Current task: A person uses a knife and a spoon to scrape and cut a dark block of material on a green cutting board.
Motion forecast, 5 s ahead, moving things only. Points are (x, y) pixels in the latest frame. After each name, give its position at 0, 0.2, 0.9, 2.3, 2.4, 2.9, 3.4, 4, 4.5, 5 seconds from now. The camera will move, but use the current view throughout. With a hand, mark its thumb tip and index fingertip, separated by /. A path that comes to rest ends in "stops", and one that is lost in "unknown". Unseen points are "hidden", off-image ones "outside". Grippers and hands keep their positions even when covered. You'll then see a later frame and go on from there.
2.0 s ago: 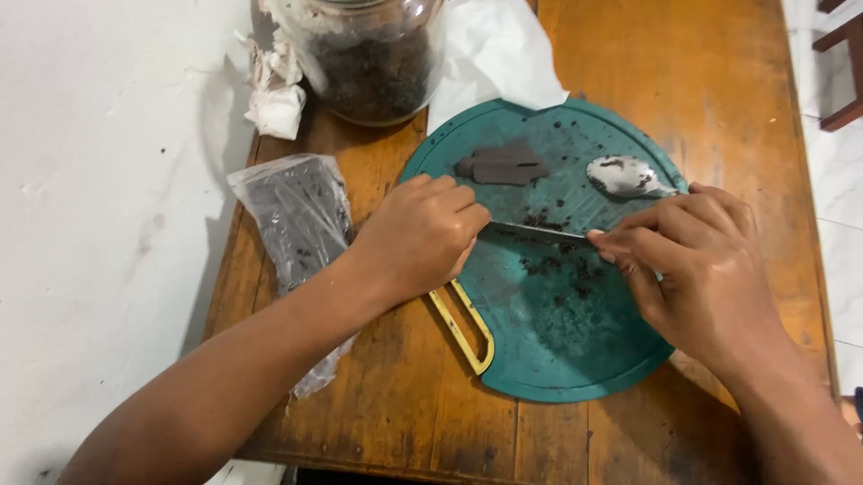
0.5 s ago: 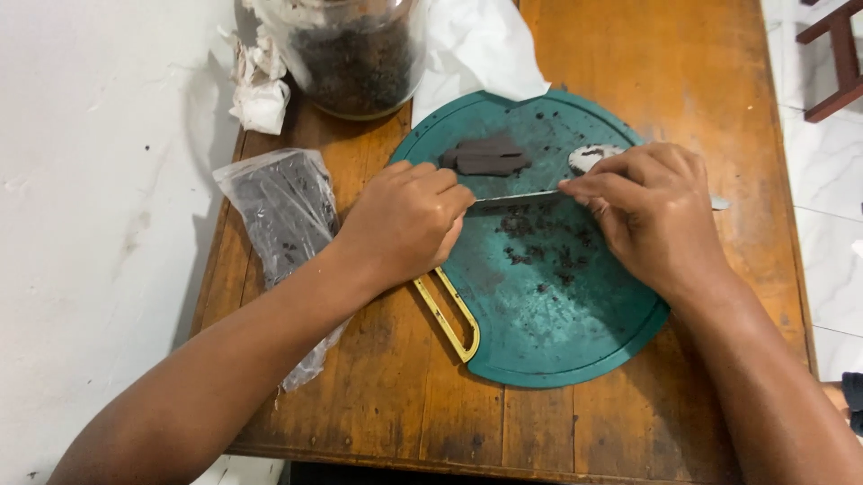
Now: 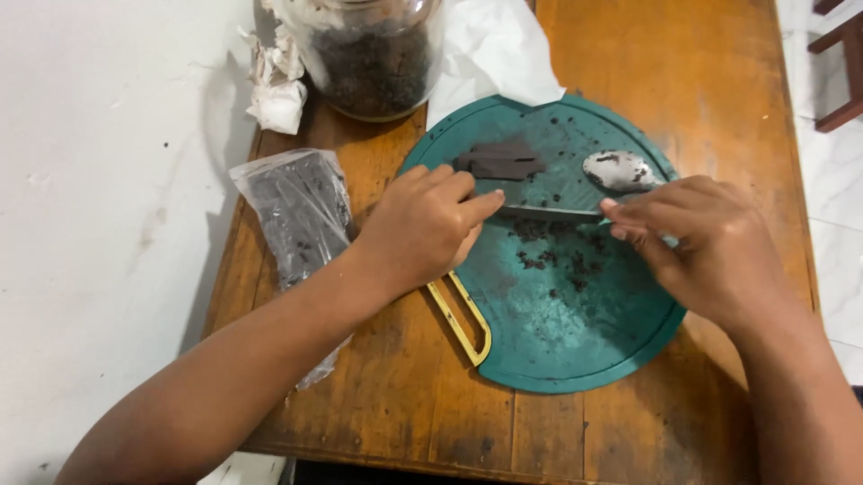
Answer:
knife with turquoise handle: (580, 216) (581, 216) (594, 231) (615, 240) (613, 241) (608, 246) (594, 257) (583, 279) (587, 246) (564, 222)
left hand: (475, 218)/(499, 195) (477, 201)/(498, 191) (488, 214)/(497, 217) (498, 231)/(515, 233) (512, 227)/(525, 230) (496, 226)/(510, 227) (477, 227)/(485, 240) (473, 225)/(466, 249) (473, 229)/(469, 246) (460, 234)/(459, 240)
right hand: (628, 225)/(605, 211) (624, 227)/(606, 212) (635, 247)/(628, 238) (647, 246)/(638, 229) (657, 244)/(641, 235) (645, 258)/(632, 242) (626, 275)/(619, 257) (613, 305)/(616, 294) (620, 264)/(618, 250) (599, 215)/(590, 216)

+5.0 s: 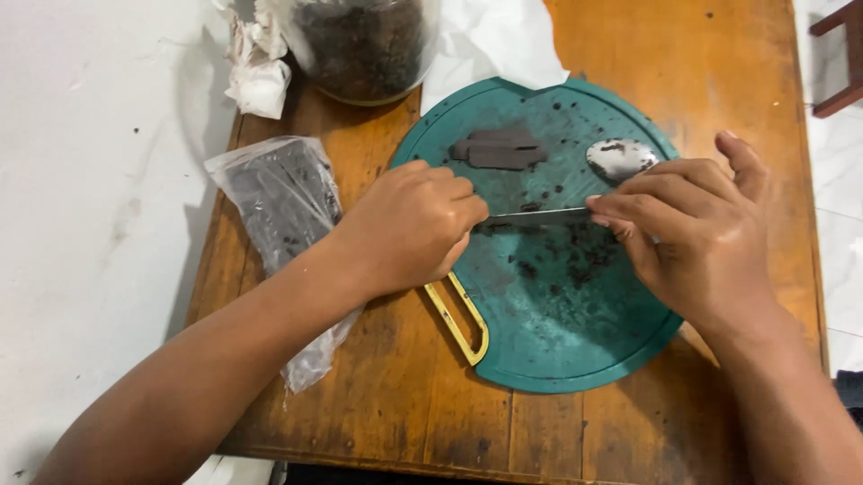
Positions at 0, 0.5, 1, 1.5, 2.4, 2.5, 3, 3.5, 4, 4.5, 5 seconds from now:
knife with turquoise handle: (569, 214) (563, 197) (573, 202) (608, 210) (543, 229) (547, 228) (524, 179) (528, 200) (533, 198) (532, 200) (526, 208)
metal spoon: (645, 166) (645, 166) (645, 166) (645, 166) (645, 166) (645, 166) (674, 169) (767, 134) (627, 190) (676, 195) (653, 209)
left hand: (458, 226)/(456, 232) (465, 219)/(458, 222) (466, 206)/(476, 216) (499, 205)/(518, 176) (592, 355)/(551, 319) (588, 355)/(528, 334) (482, 282)/(510, 267) (483, 224)/(470, 246) (487, 218)/(468, 247) (488, 210)/(469, 241) (482, 237)/(473, 221)
right hand: (606, 207)/(597, 208) (595, 184)/(591, 191) (611, 200)/(605, 200) (643, 216)/(640, 198) (573, 307)/(596, 251) (567, 312)/(595, 274) (669, 193)/(682, 163) (770, 150)/(771, 145) (646, 209)/(637, 183) (688, 210)/(686, 184) (659, 230)/(654, 213)

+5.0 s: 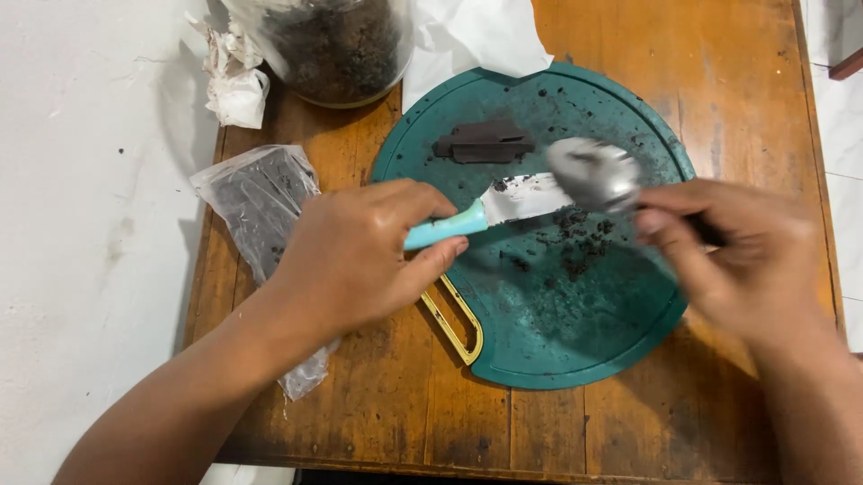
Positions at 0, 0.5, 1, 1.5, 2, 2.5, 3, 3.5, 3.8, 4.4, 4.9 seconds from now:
knife with turquoise handle: (502, 203) (481, 202) (432, 194) (393, 206) (391, 218) (393, 231) (396, 258) (417, 273) (426, 263) (435, 269) (450, 267)
metal spoon: (628, 198) (566, 211) (585, 202) (627, 176) (593, 155) (569, 194) (665, 165) (615, 227) (574, 252) (662, 214) (616, 281)
left hand: (458, 237)/(450, 220) (441, 245)/(428, 230) (389, 238)/(375, 232) (343, 245)/(323, 232) (344, 254)/(339, 231) (342, 271)/(323, 257) (338, 291)/(312, 279) (361, 299)/(334, 288) (367, 285)/(369, 260) (380, 282)/(376, 271) (394, 277)/(370, 279)
right hand: (643, 217)/(637, 200) (589, 236)/(582, 215) (607, 224)/(602, 206) (645, 198)/(642, 170) (623, 175)/(607, 150) (644, 220)/(580, 180) (704, 191)/(680, 152) (649, 272)/(633, 222) (613, 293)/(580, 245) (706, 232)/(677, 212) (649, 335)/(633, 287)

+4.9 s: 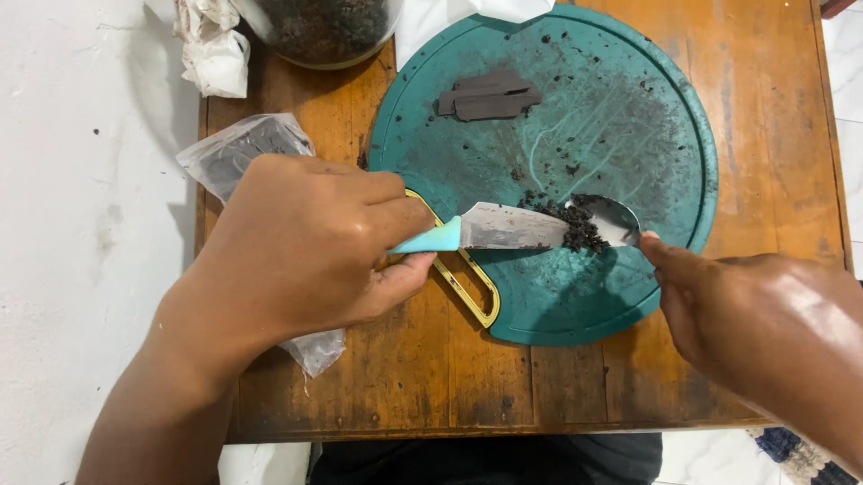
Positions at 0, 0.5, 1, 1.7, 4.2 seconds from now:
knife with turquoise handle: (475, 229) (426, 230) (431, 225) (450, 241) (426, 199)
metal spoon: (634, 234) (668, 171) (584, 209) (596, 208) hidden
left hand: (416, 243)/(392, 247) (363, 256)/(351, 247) (368, 243)/(357, 235) (388, 250)/(380, 250) (382, 215)/(367, 210)
right hand: (669, 285)/(650, 240) (699, 195)/(690, 172) (634, 227)/(605, 207) (645, 251)/(616, 202) outside

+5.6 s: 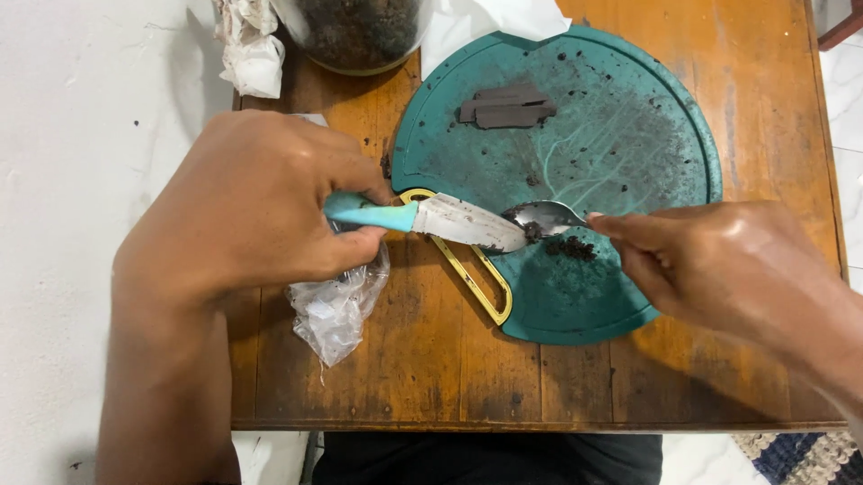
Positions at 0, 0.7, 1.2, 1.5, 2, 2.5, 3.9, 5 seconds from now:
knife with turquoise handle: (429, 217) (446, 232) (478, 220) (484, 237) (501, 236) (487, 220) (471, 236) (455, 201)
metal spoon: (580, 221) (589, 154) (615, 219) (627, 223) (635, 233) (642, 239) (615, 247) hidden
left hand: (363, 226)/(376, 209) (382, 241)/(392, 234) (420, 227)/(423, 214) (423, 237)/(431, 233) (443, 244)/(443, 229) (424, 221)/(426, 219) (399, 241)/(421, 229) (407, 213)/(406, 193)
right hand: (631, 244)/(600, 222) (637, 169)/(609, 150) (665, 250)/(636, 214) (677, 254)/(645, 219) (682, 265)/(655, 229) (688, 262)/(658, 239) (661, 271)/(636, 247) unknown

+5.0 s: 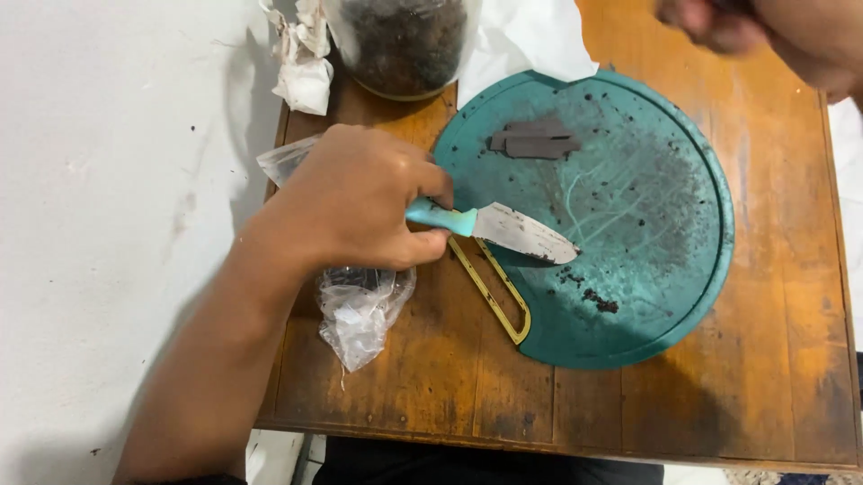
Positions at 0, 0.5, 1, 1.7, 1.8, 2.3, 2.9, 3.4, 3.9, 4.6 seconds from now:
knife with turquoise handle: (488, 224) (486, 217) (485, 220) (465, 240) (465, 241) (531, 291) (527, 269) (521, 280) (526, 269) (533, 271)
metal spoon: hidden hidden hidden (615, 227) (627, 257) (676, 310) (660, 308) stops
left hand: (444, 232)/(441, 213) (434, 227)/(423, 215) (438, 227)/(433, 216) (404, 243)/(428, 235) (399, 246)/(417, 235) (475, 289)/(493, 278) (466, 262)/(478, 256) (465, 276)/(482, 270) (462, 259)/(472, 260) (473, 265)/(486, 256)

